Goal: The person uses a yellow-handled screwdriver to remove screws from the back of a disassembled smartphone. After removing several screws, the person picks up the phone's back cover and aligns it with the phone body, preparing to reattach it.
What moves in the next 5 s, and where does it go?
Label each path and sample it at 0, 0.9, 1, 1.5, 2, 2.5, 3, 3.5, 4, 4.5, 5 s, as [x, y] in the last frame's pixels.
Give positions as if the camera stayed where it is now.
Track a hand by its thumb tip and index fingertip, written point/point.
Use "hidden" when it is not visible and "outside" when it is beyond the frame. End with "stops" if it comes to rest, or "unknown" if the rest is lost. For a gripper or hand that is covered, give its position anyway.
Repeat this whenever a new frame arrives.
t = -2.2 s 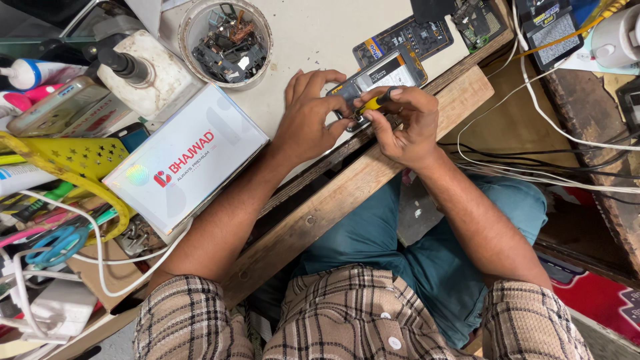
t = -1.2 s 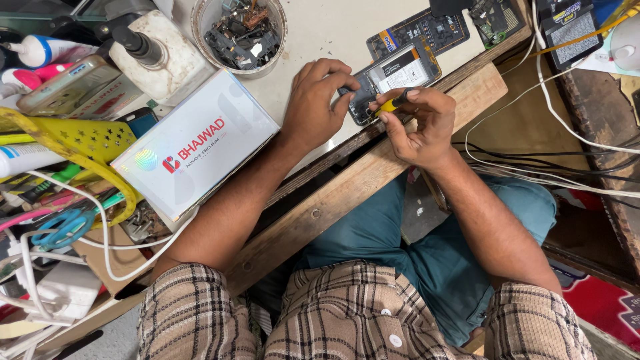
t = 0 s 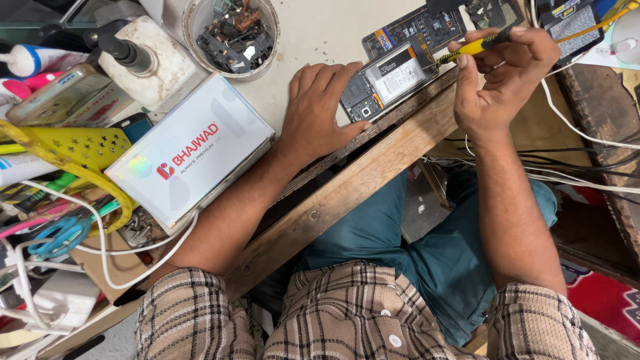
yellow-handled screwdriver: [474, 47] [489, 34] [488, 36] [455, 20] [441, 19] stops
opened smartphone with exposed battery: [386, 83] [393, 81] [392, 81] [394, 76] [384, 71] [400, 36] [383, 43] [402, 27] [348, 42] [336, 54] [336, 63]
left hand: [362, 128]/[356, 64] [359, 127]/[365, 81] [358, 127]/[365, 82] [359, 121]/[368, 71] [346, 86]/[346, 64] [347, 89]/[328, 35] [342, 87]/[322, 37] [340, 83]/[321, 39] [344, 82]/[340, 49] [336, 75]/[330, 57] [332, 83]/[322, 48]
right hand: [466, 53]/[517, 37] [487, 37]/[538, 20] [486, 37]/[537, 21] [465, 31]/[465, 4] [433, 78]/[426, 33] [447, 58]/[450, 52] [430, 68]/[427, 59] [425, 53]/[446, 50] [379, 83]/[387, 70] outside outside

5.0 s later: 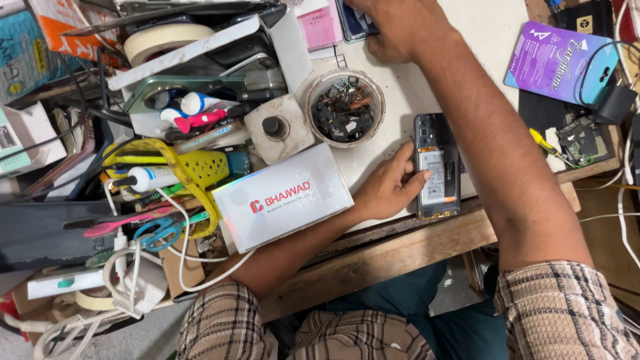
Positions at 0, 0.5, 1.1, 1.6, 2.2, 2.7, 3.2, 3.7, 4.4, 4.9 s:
opened smartphone with exposed battery: [437, 165] [439, 168] [439, 179] [437, 190] [437, 185] [447, 166] [445, 164] [439, 165] [439, 159] [438, 159]
black phone with back cover and quad camera: hidden [423, 9] [423, 9] [423, 9] [423, 9] [454, 33] [567, 142] [532, 161] [514, 161] [509, 159]
small pink box: [319, 24] [318, 2] outside outside outside outside hidden hidden hidden hidden
left hand: [425, 176]/[423, 144] [431, 177]/[429, 144] [432, 182]/[428, 146] [431, 181]/[431, 149] [432, 183]/[432, 149] [431, 176]/[432, 154] [428, 175]/[434, 152] [420, 166]/[432, 152] [422, 164]/[432, 147] [422, 165]/[432, 147]
right hand: [373, 45]/[348, 3] [340, 3]/outside [337, 24]/[329, 21] [328, 4]/[329, 10] [345, 28]/[347, 27] [489, 13]/[478, 10] [584, 152]/[580, 138] [549, 173]/[498, 140] [563, 175]/[493, 145] [568, 167]/[493, 139]

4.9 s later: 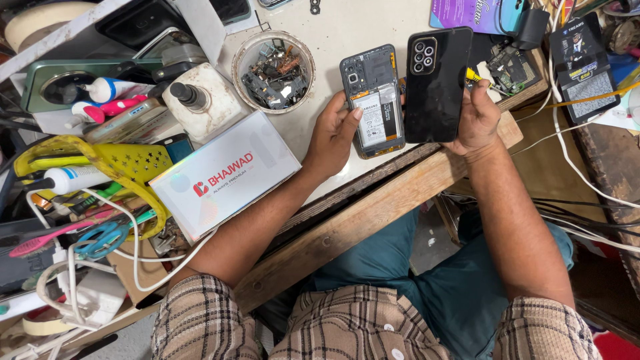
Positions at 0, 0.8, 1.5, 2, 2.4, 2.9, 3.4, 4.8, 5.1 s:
opened smartphone with exposed battery: [373, 101] [372, 101] [370, 101] [370, 101] [370, 101] [370, 103] [365, 130] [362, 126] [362, 123]
black phone with back cover and quad camera: [437, 85] [436, 84] [434, 84] [433, 84] [432, 83] [433, 83] [434, 83] [468, 72] [452, 63]
left hand: [358, 110]/[365, 90] [358, 111]/[365, 91] [357, 110]/[363, 91] [356, 111]/[363, 91] [357, 111]/[362, 91] [354, 109]/[361, 89] [341, 111]/[397, 111] [336, 103]/[390, 97] [336, 101]/[388, 96]
right hand: [487, 77]/[420, 70] [500, 75]/[418, 69] [500, 75]/[417, 67] [497, 76]/[414, 67] [498, 73]/[415, 71] [504, 72]/[415, 74] [508, 74]/[415, 80] [505, 72]/[450, 65] [459, 68]/[463, 57]

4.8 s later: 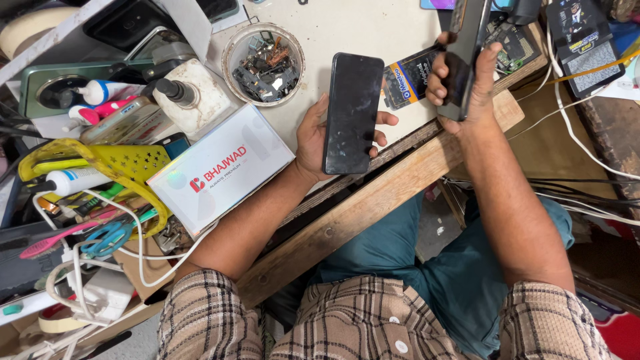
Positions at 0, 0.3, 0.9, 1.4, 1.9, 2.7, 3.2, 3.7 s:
opened smartphone with exposed battery: [353, 114] [353, 111] [344, 104] [343, 103] [346, 106] [346, 104] [339, 103] [341, 103]
black phone with back cover and quad camera: [464, 52] [446, 44] [417, 51] [413, 53] [417, 51] [397, 89] [367, 101] [364, 103]
left hand: [325, 91]/[380, 83] [325, 89]/[379, 81] [317, 89]/[366, 80] [316, 89]/[365, 79] [317, 89]/[369, 78] [314, 85]/[355, 78] [339, 88]/[370, 86] [360, 106]/[371, 99]
right hand: [501, 49]/[444, 46] [452, 48]/[457, 37] [438, 74]/[435, 38] [439, 83]/[431, 35] [440, 77]/[436, 30] [424, 106]/[409, 71] [379, 105]/[384, 87] [378, 105]/[383, 88]

